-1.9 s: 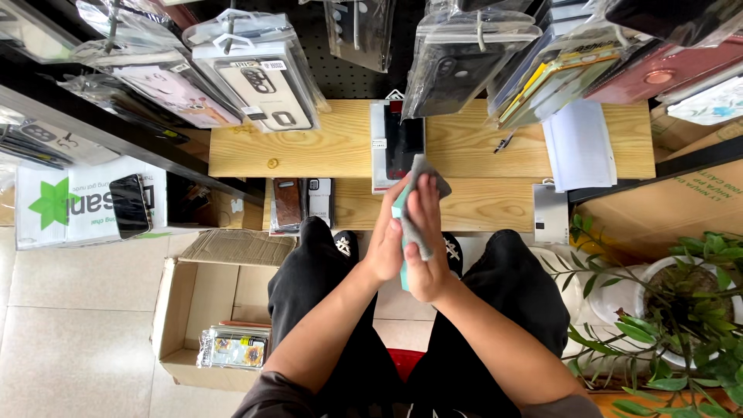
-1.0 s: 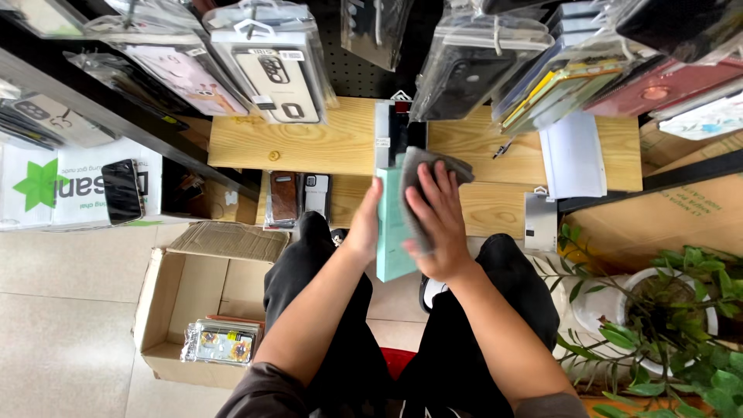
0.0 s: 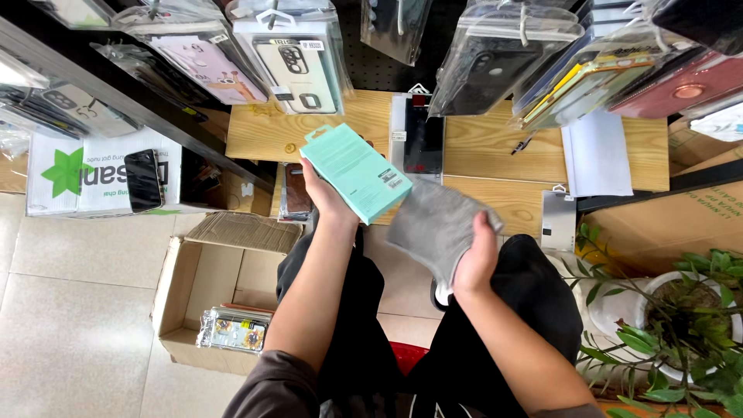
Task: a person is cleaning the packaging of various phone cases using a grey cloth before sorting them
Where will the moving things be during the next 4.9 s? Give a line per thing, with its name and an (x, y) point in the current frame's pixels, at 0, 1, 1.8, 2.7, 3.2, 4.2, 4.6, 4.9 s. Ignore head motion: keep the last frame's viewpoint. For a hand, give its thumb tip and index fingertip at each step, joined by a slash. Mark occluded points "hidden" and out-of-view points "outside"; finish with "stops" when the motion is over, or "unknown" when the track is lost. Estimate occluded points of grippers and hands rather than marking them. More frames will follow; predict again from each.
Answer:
mint green phone case box: (355, 173) (385, 189) (416, 239) (349, 168) (348, 164) (402, 189) (426, 200) (404, 193)
grey cleaning cloth: (439, 226) (429, 238) (450, 178) (435, 216) (406, 234) (435, 198) (448, 198) (423, 201)
left hand: (303, 140)/(334, 129) (370, 169)/(399, 156) (424, 181)/(453, 178) (298, 139)/(332, 124) (305, 169)/(302, 132) (428, 211)/(440, 175) (415, 218)/(433, 162) (388, 189)/(405, 145)
right hand: (473, 212)/(471, 200) (446, 216)/(441, 191) (423, 219)/(433, 174) (452, 206)/(448, 202) (430, 221)/(421, 209) (418, 253)/(418, 200) (429, 235)/(447, 186) (422, 240)/(415, 196)

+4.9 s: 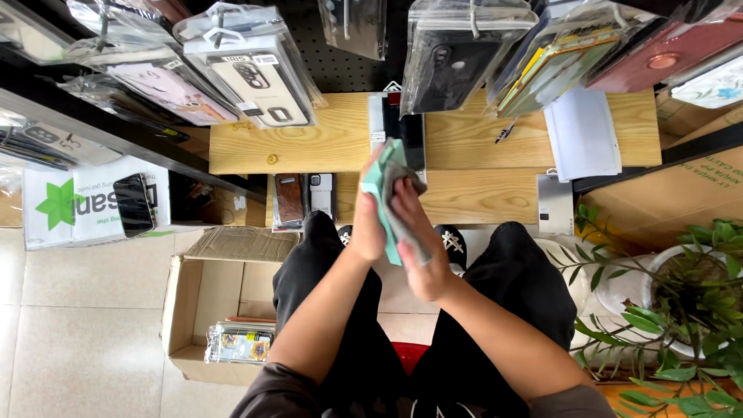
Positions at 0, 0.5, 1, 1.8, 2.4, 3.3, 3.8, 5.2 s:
mint green phone case box: (382, 197) (388, 252) (324, 181) (336, 196) (354, 204) (404, 208) (368, 179) (418, 216)
grey cleaning cloth: (402, 203) (407, 188) (362, 236) (410, 216) (414, 221) (420, 197) (396, 202) (467, 196)
left hand: (364, 195)/(379, 148) (363, 166)/(403, 153) (267, 159)/(321, 134) (287, 227)/(300, 161) (308, 218)/(307, 164) (411, 222)/(390, 161) (348, 188)/(373, 160) (396, 204)/(419, 177)
right hand: (403, 243)/(393, 199) (387, 245)/(371, 202) (357, 291)/(333, 256) (424, 208)/(401, 191) (434, 203)/(410, 192) (413, 231)/(413, 185) (394, 269)/(379, 219) (475, 163)/(455, 155)

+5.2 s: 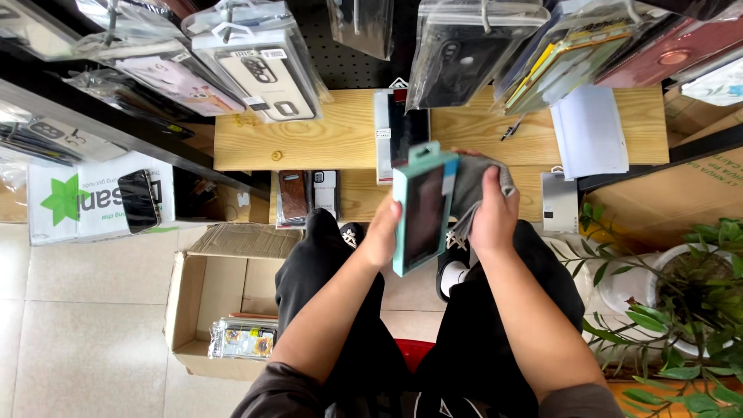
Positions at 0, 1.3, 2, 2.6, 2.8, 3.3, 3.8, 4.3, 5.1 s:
mint green phone case box: (424, 211) (413, 192) (407, 173) (402, 130) (402, 129) (402, 135) (377, 169) (375, 180) (375, 139)
grey cleaning cloth: (474, 192) (474, 127) (460, 131) stops
stack of white and clear phone case boxes: (402, 128) (402, 128) (402, 128) (402, 128) (402, 128) (402, 128) (381, 156) (374, 148) (381, 108)
left hand: (402, 200)/(425, 173) (374, 169)/(383, 178) (371, 152)/(368, 147) (405, 155)/(374, 124) (400, 150)/(373, 129) (401, 158)/(371, 139) (382, 173)/(372, 169) (378, 192)/(364, 162) (374, 151)/(352, 103)
right hand: (482, 158)/(461, 151) (492, 136)/(482, 138) (457, 161)/(465, 147) (416, 158)/(429, 137) (421, 154)/(434, 143) (415, 163)/(429, 152) (387, 194)/(401, 165) (402, 208)/(419, 152) (397, 157)/(419, 108)

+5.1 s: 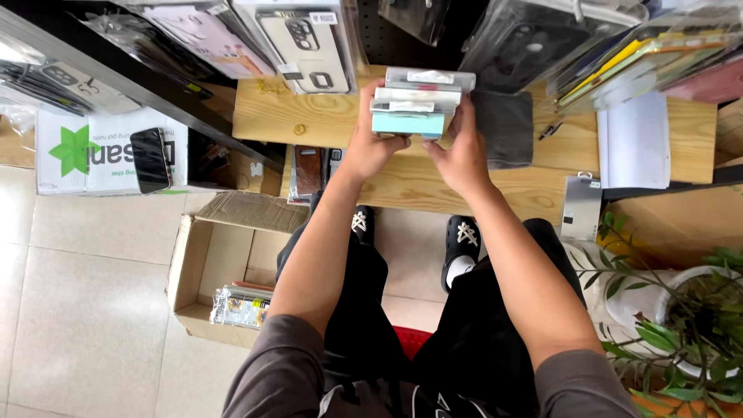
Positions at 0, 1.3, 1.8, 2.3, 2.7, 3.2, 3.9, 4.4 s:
mint green phone case box: (409, 125) (420, 125) (398, 167) (407, 189) (418, 190) (420, 175) (425, 134) (408, 148)
stack of white and clear phone case boxes: (423, 93) (424, 86) (431, 150) (442, 175) (460, 171) (450, 142) (426, 107) (411, 128)
left hand: (408, 138)/(392, 83) (415, 142)/(395, 92) (375, 128)/(413, 132) (388, 149)/(421, 152) (402, 153)/(423, 155) (415, 157)/(405, 124) (420, 147)/(399, 100) (406, 150)/(392, 127)
right hand: (428, 146)/(461, 96) (425, 150)/(454, 103) (409, 199)/(450, 142) (449, 212)/(465, 169) (464, 214)/(441, 199) (439, 196)/(489, 138) (422, 145)/(435, 116) (415, 162)/(433, 132)

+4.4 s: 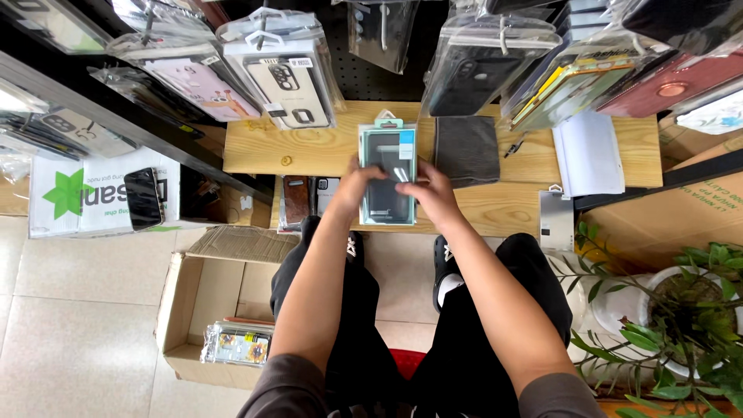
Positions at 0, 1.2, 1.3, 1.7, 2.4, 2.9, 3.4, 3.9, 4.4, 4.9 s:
mint green phone case box: (388, 175) (402, 164) (401, 168) (418, 204) (450, 187) (444, 189) (446, 203) (441, 252) (405, 222) (402, 214)
stack of white and clear phone case boxes: (388, 157) (384, 165) (383, 169) (375, 202) (401, 184) (394, 189) (396, 204) (394, 266) (388, 178) (399, 191)
yellow rubber band: (286, 160) hidden hidden (339, 179) (375, 195) (368, 191) (356, 189) (353, 190) (350, 191) (388, 195)
left hand: (386, 177)/(372, 157) (290, 167)/(286, 170) (297, 169)/(294, 171) (348, 177)/(340, 166) (387, 194)/(387, 190) (374, 189)/(363, 180) (354, 198)/(347, 167) (402, 205)/(400, 199) (337, 184)/(346, 190) (369, 226)/(392, 196)
right hand: (395, 187)/(409, 159) (404, 176)/(413, 159) (404, 180)/(410, 163) (426, 232)/(411, 211) (462, 215)/(440, 191) (456, 215)/(431, 190) (457, 225)/(431, 203) (463, 270)/(450, 261) (423, 247)/(420, 209) (410, 233)/(418, 196)

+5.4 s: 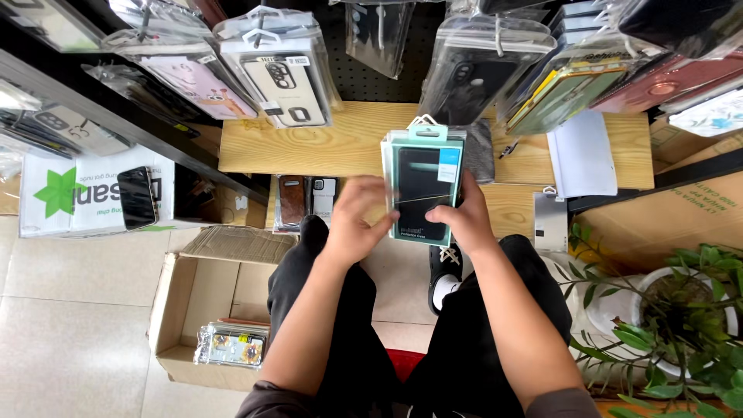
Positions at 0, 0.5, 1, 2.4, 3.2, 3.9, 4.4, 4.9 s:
mint green phone case box: (424, 192) (384, 189) (396, 171) (388, 194) (419, 169) (406, 169) (371, 192) (363, 186)
stack of white and clear phone case boxes: (401, 163) (375, 133) (397, 132) (414, 160) (396, 141) (420, 127) (408, 179) (393, 173)
yellow rubber band: (423, 199) (389, 199) hidden (389, 199) (420, 174) (407, 172) (390, 191) (381, 179)
left hand: (399, 212)/(398, 198) (378, 184)/(367, 154) (389, 185)/(366, 123) (369, 160)/(390, 160) (388, 193)/(378, 158) (371, 162)/(365, 121) (347, 167)/(375, 165) (343, 157)/(371, 150)
right hand: (429, 210)/(442, 177) (410, 209)/(425, 161) (412, 178)/(430, 121) (389, 207)/(424, 155) (436, 200)/(442, 144) (416, 202)/(443, 142) (413, 223)/(418, 177) (388, 240)/(414, 175)

